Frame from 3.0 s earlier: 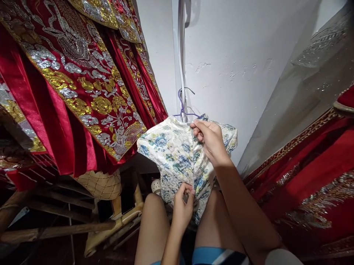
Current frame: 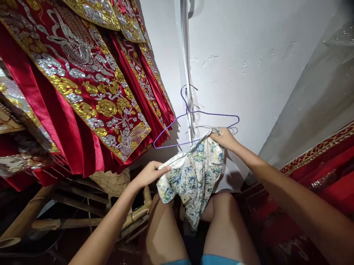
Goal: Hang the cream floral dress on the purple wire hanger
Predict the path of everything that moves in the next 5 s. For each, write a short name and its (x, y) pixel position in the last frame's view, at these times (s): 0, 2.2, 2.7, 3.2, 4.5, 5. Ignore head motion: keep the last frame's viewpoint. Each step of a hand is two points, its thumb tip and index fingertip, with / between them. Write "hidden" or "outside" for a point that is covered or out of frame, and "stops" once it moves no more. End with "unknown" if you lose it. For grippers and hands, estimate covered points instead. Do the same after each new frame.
cream floral dress: (192, 177) (198, 163) (190, 167) (181, 169) (185, 172) (185, 175)
purple wire hanger: (194, 122) (182, 107) (189, 112) (197, 117) (191, 124) (191, 124)
left hand: (172, 171)/(164, 178) (156, 125)/(159, 125) unknown
right hand: (208, 135)/(216, 138) (271, 94)/(235, 106) (190, 186)/(184, 144) (224, 143)/(231, 123) (208, 184)/(208, 191) (224, 187)/(221, 192)

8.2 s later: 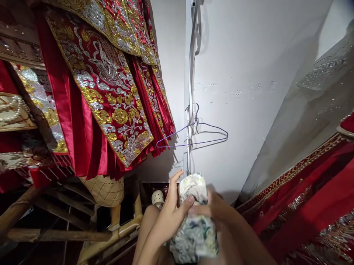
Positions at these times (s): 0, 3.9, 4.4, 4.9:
cream floral dress: (194, 221) (182, 179) (190, 179) (182, 176)

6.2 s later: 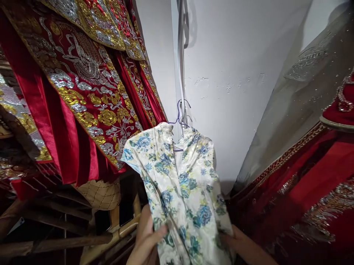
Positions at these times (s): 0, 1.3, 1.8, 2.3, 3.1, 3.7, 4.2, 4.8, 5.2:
cream floral dress: (183, 193) (188, 203) (185, 193) (175, 198) (190, 194) (193, 196) (201, 192) (197, 223) (200, 215)
left hand: (162, 218)/(161, 204) (181, 254)/(182, 245) unknown
right hand: (217, 233)/(207, 225) (225, 217)/(222, 211) (188, 185)/(194, 191) (192, 185)/(198, 193) (191, 135)/(193, 141) (188, 145)/(190, 150) (191, 174)/(194, 180) (197, 159)/(190, 180) (204, 191)/(210, 192)

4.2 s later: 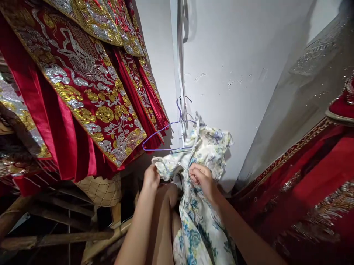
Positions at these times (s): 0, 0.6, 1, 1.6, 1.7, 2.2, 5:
cream floral dress: (200, 190) (196, 220) (199, 212) (179, 188) (179, 189) (186, 194) (190, 171)
purple wire hanger: (177, 134) (177, 134) (177, 134) (177, 134) (177, 134) (186, 132) (188, 113)
left hand: (161, 157)/(160, 162) (200, 184)/(207, 182) (193, 190)/(185, 200) (147, 156)/(147, 158) (147, 155)/(145, 158) (150, 152)/(150, 152) (143, 157)/(161, 154)
right hand: (191, 171)/(194, 177) (196, 156)/(189, 177) (203, 188)/(209, 189) (198, 137)/(193, 135) (197, 139)/(194, 139) (204, 143)/(207, 149) (236, 126)/(232, 128)

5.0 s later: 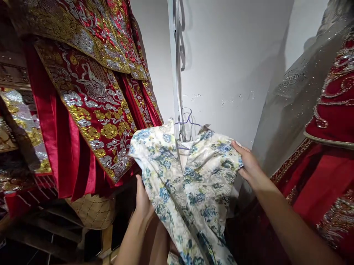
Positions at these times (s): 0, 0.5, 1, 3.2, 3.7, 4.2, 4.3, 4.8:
cream floral dress: (189, 188) (177, 201) (178, 201) (213, 207) (198, 225) (208, 204) (200, 203) (195, 206)
purple wire hanger: (187, 132) (184, 148) stops
left hand: (143, 173)/(161, 169) (165, 206)/(162, 195) (155, 211)/(145, 203) (182, 183)/(181, 188) (192, 182)/(195, 182) unknown
right hand: (232, 143)/(228, 143) (207, 205)/(206, 210) (191, 207)/(193, 227) (205, 211)/(212, 232) (192, 199)/(186, 195) (206, 161)/(213, 165) (204, 151)/(202, 152) (205, 158)/(202, 158)

